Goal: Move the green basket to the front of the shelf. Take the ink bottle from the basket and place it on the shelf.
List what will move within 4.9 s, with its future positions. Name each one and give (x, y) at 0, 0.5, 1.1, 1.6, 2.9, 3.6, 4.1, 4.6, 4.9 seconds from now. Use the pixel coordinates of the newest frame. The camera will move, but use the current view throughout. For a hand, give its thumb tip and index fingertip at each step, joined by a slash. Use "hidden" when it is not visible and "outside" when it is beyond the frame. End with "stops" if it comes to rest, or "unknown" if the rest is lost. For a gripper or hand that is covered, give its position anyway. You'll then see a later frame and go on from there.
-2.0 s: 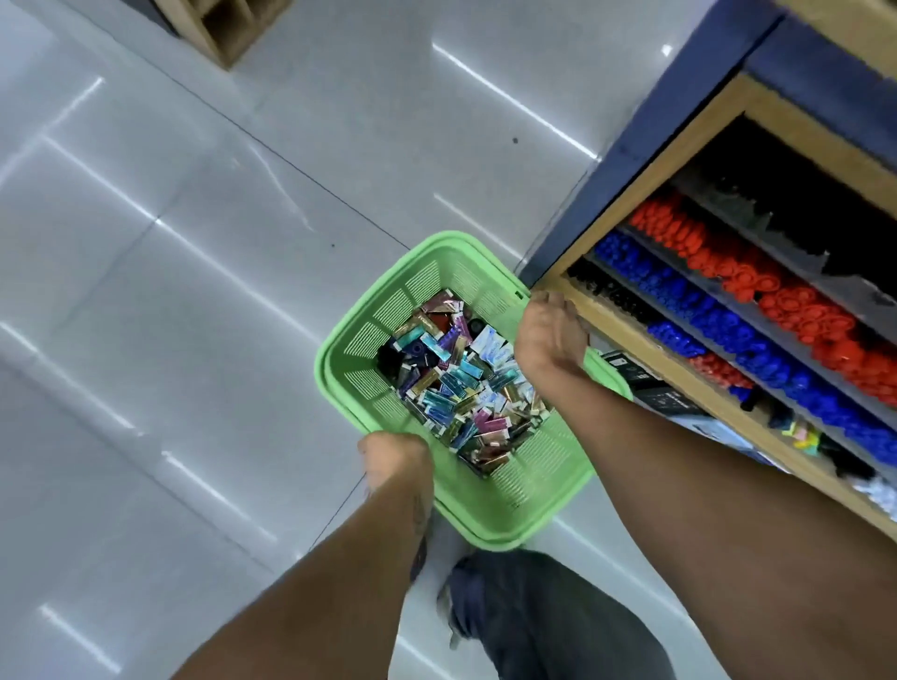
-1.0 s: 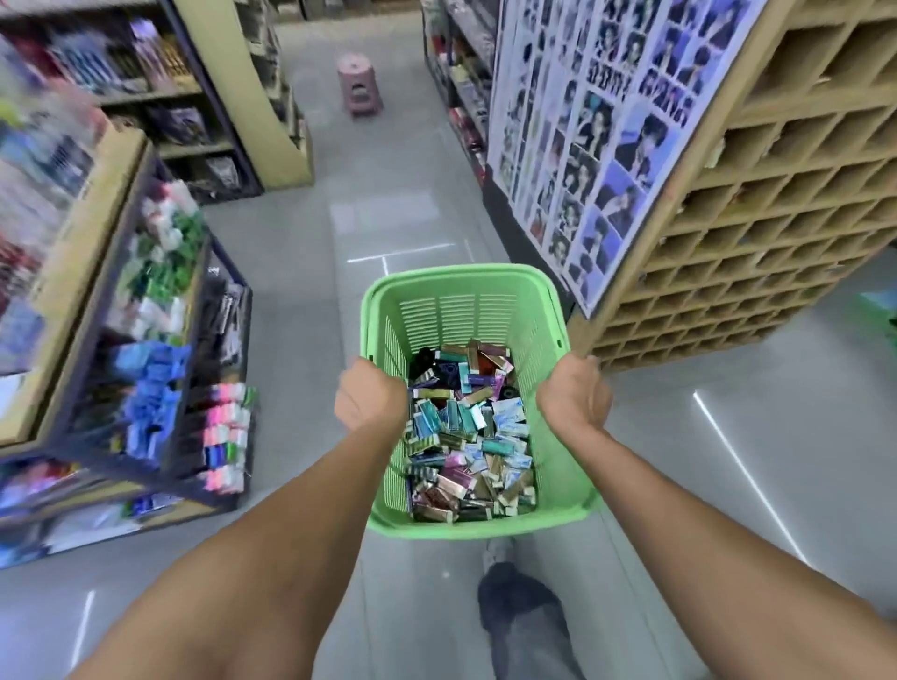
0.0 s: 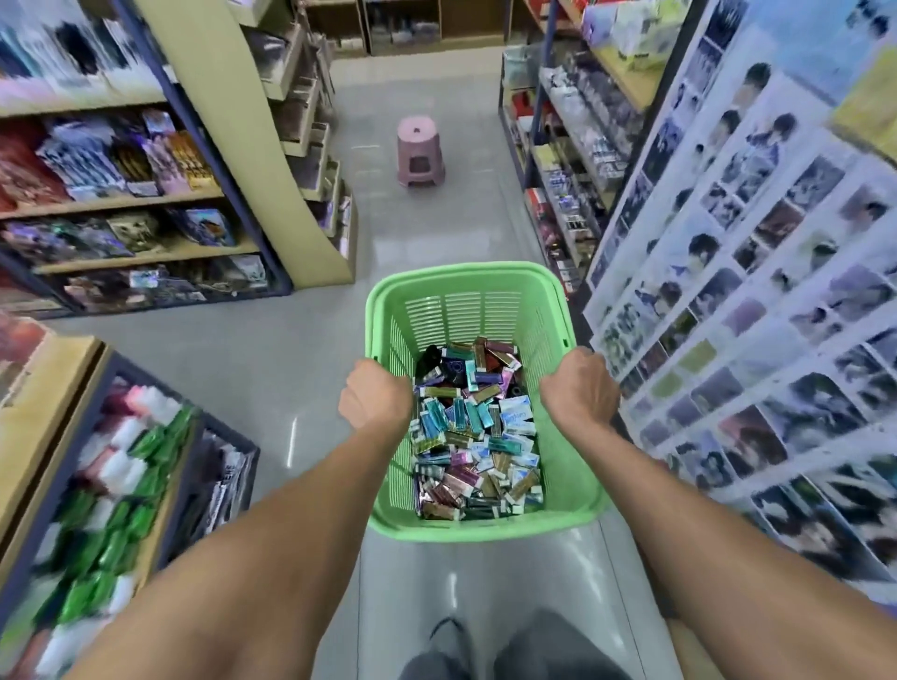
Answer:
green plastic basket: (482, 401) (484, 200) (476, 86) (475, 37) (484, 2) (484, 38) (474, 79) (482, 119) (479, 116)
left hand: (390, 381)/(381, 383) (420, 183)/(420, 182) (431, 78)/(433, 79) (439, 29)/(437, 32) (460, 4)/outside (466, 39)/(463, 43) unknown
right hand: (557, 381)/(565, 377) (536, 184)/(538, 185) (518, 80)/(515, 77) (504, 33)/(509, 35) (510, 9)/(516, 9) (510, 39)/(514, 42) (499, 86)/(502, 89) (506, 122)/(509, 125) (504, 123)/(508, 123)

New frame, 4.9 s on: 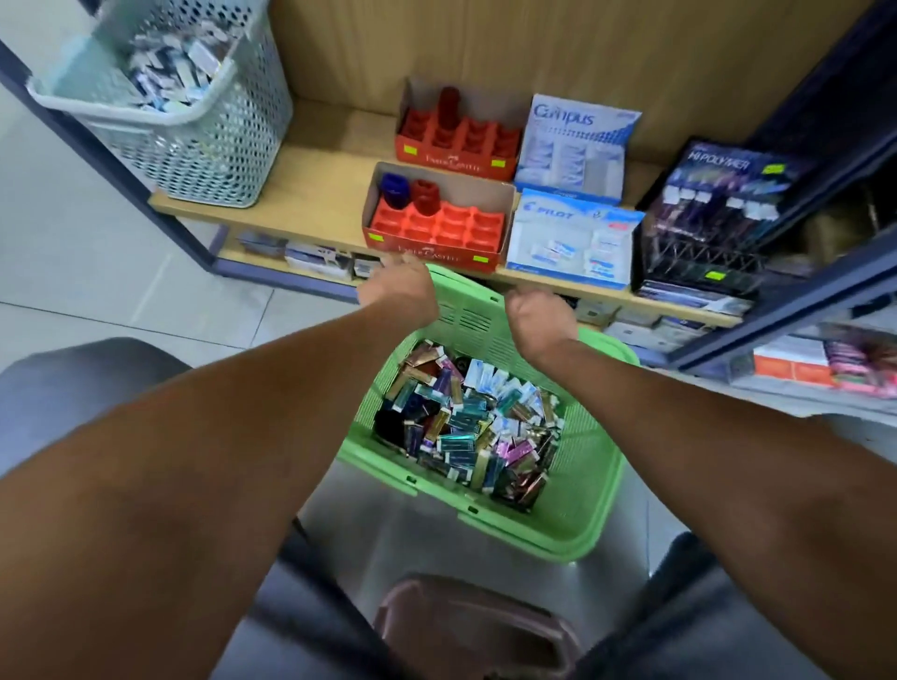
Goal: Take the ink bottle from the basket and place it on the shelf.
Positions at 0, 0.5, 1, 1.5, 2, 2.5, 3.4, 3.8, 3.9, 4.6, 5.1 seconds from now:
green plastic basket: (484, 414) (482, 417) (501, 430) (512, 438) (505, 425) stops
left hand: (419, 305)/(400, 269) (382, 328)/(372, 297) (387, 356)/(380, 362) (468, 383)/(458, 385) (477, 423)/(438, 402) (456, 419)/(452, 391) (456, 409)/(466, 402) (434, 457)/(453, 434) (429, 460)/(448, 438) (430, 447)/(451, 433) (426, 463)/(450, 451)
right hand: (540, 324)/(521, 304) (596, 393)/(595, 312) (617, 374)/(573, 309) (559, 383)/(544, 335) (497, 411)/(542, 397) (502, 413)/(500, 388) (471, 450)/(463, 411) (488, 461)/(486, 443) (498, 450)/(501, 438) (504, 485)/(484, 466) (496, 474)/(471, 462)

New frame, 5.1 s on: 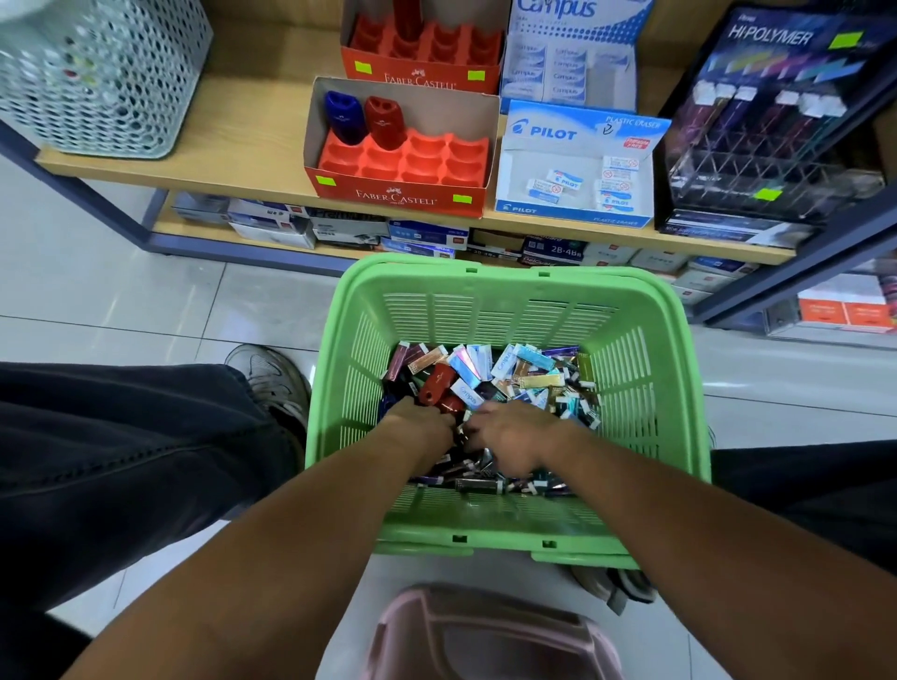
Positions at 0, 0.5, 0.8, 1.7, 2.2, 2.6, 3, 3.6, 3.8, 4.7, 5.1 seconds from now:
left hand: (418, 456)/(446, 438) (423, 417)/(434, 394) (432, 420)/(447, 397) (413, 404)/(420, 383) (412, 391)/(405, 372) (432, 388)/(442, 366) (422, 395)/(429, 375) (426, 422)/(430, 401) (422, 387)/(417, 356) (419, 364)/(423, 367) (414, 362)/(423, 364)
right hand: (501, 463)/(472, 450) (512, 424)/(493, 395) (516, 450)/(471, 422) (477, 440)/(487, 418) (454, 451)/(437, 437) (477, 446)/(481, 454) (469, 484)/(478, 477) (486, 484)/(476, 472) (469, 383)/(461, 376) (464, 391)/(432, 345) (469, 377)/(447, 357)

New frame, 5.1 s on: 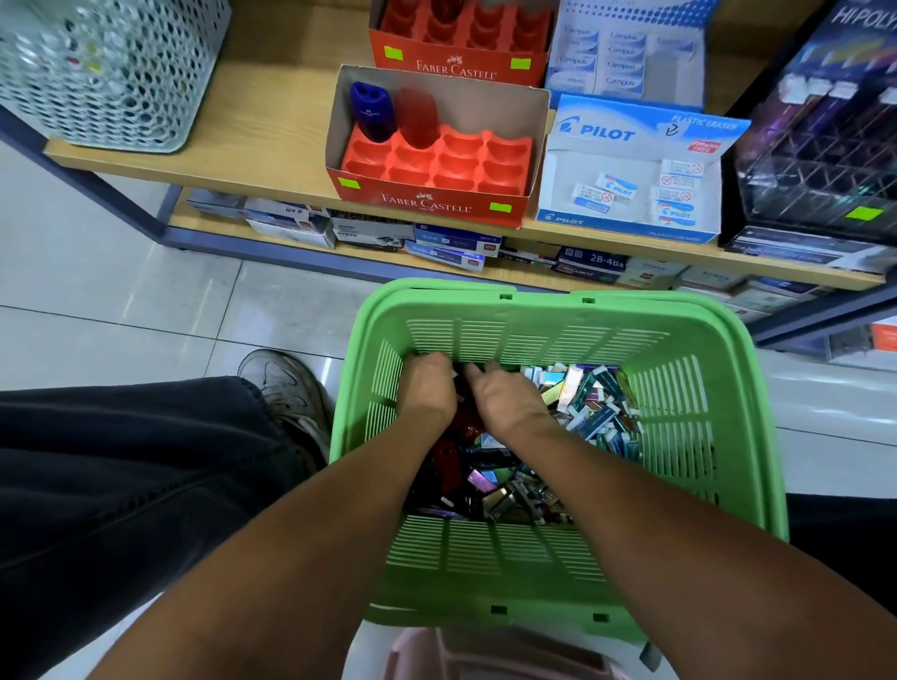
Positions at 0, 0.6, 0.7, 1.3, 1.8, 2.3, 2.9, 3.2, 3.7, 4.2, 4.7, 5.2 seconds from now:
left hand: (437, 378)/(446, 380) (549, 409)/(556, 359) (504, 401)/(518, 360) (455, 425)/(467, 402) (444, 407)/(438, 401) (432, 373)/(432, 372) (434, 376)/(434, 379) (452, 401)/(460, 374) (439, 501)/(464, 470) (465, 527)/(462, 486) (445, 471)/(452, 471) (469, 483)/(487, 436)
right hand: (496, 397)/(472, 373) (614, 397)/(615, 356) (604, 405)/(590, 367) (504, 394)/(490, 385) (632, 404)/(605, 387) (448, 402)/(433, 370) (478, 384)/(464, 380) (551, 402)/(523, 377) (518, 472)/(496, 461) (505, 463)/(499, 452) (494, 443)/(486, 424) (506, 522)/(481, 502)

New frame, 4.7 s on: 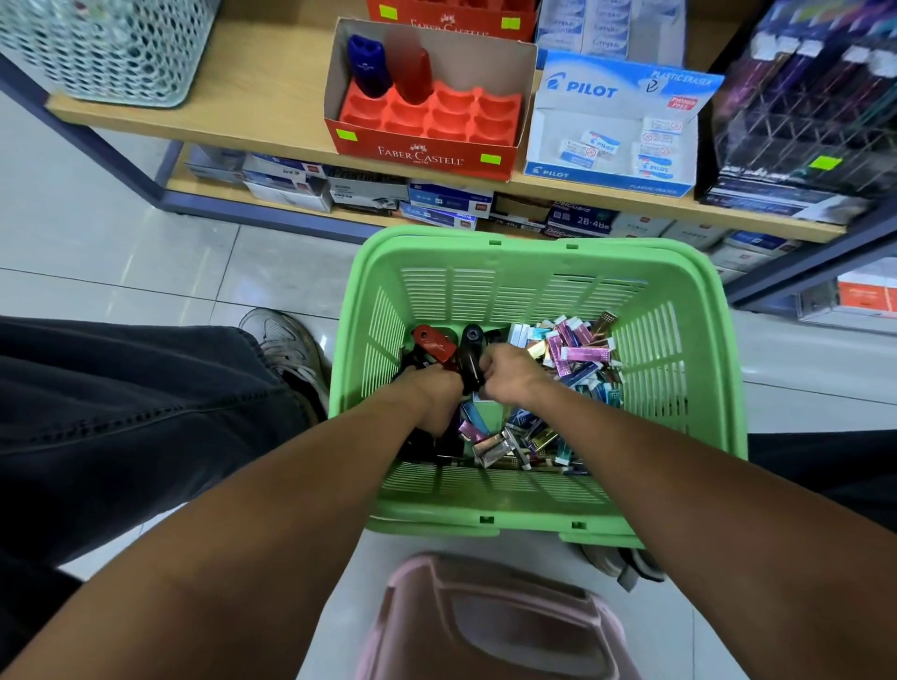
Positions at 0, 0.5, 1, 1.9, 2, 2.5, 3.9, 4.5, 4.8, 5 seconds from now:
left hand: (439, 417)/(444, 414) (461, 428)/(478, 386) (463, 446)/(464, 427) (458, 377)/(447, 372) (456, 377)/(448, 372) (457, 380)/(450, 376) (443, 353)/(422, 338) (455, 380)/(458, 352) (445, 372)/(451, 351) (441, 371)/(448, 345)
right hand: (484, 393)/(477, 377) (495, 464)/(472, 449) (524, 424)/(526, 433) (499, 419)/(473, 409) (502, 431)/(479, 418) (521, 413)/(501, 406) (498, 372)/(489, 363) (506, 367)/(500, 348) (501, 373)/(494, 370) (513, 361)/(495, 330)

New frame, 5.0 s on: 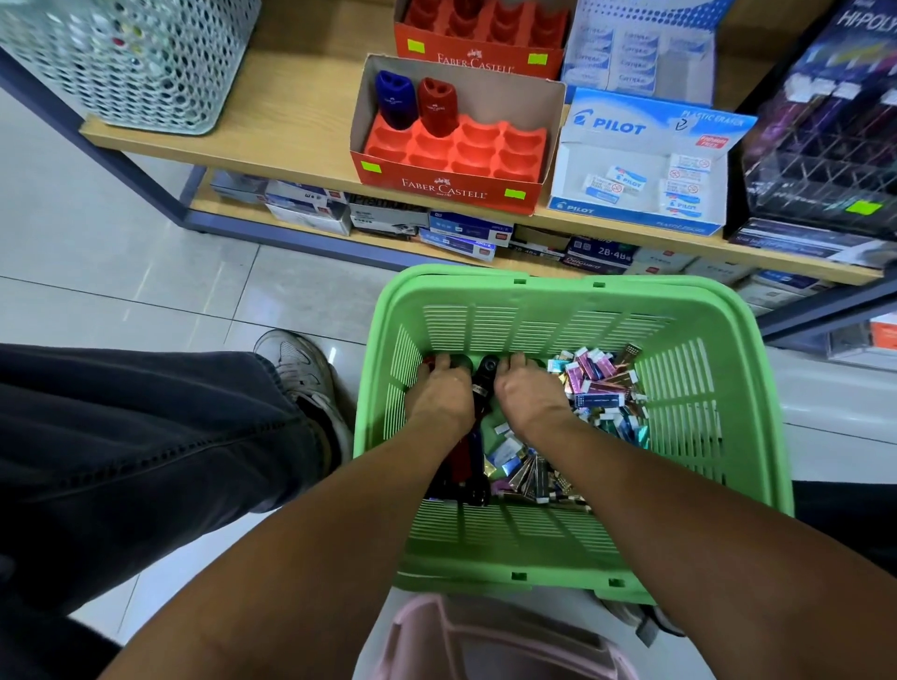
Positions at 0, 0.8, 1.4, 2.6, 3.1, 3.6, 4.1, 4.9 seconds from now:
dark maroon ink bottle: hidden (444, 368) (458, 371) (479, 267) (508, 93) outside outside outside
black ink bottle: (486, 373) (506, 359) (492, 370) (525, 288) (558, 127) outside outside outside
left hand: (456, 401)/(464, 374) (434, 387)/(442, 346) (457, 395)/(447, 371) (501, 297)/(492, 279) (519, 126)/(510, 110) (526, 7)/outside outside outside
right hand: (530, 394)/(511, 361) (512, 365)/(516, 356) (480, 376)/(491, 367) (509, 304)/(507, 287) (547, 127)/(561, 101) outside outside outside

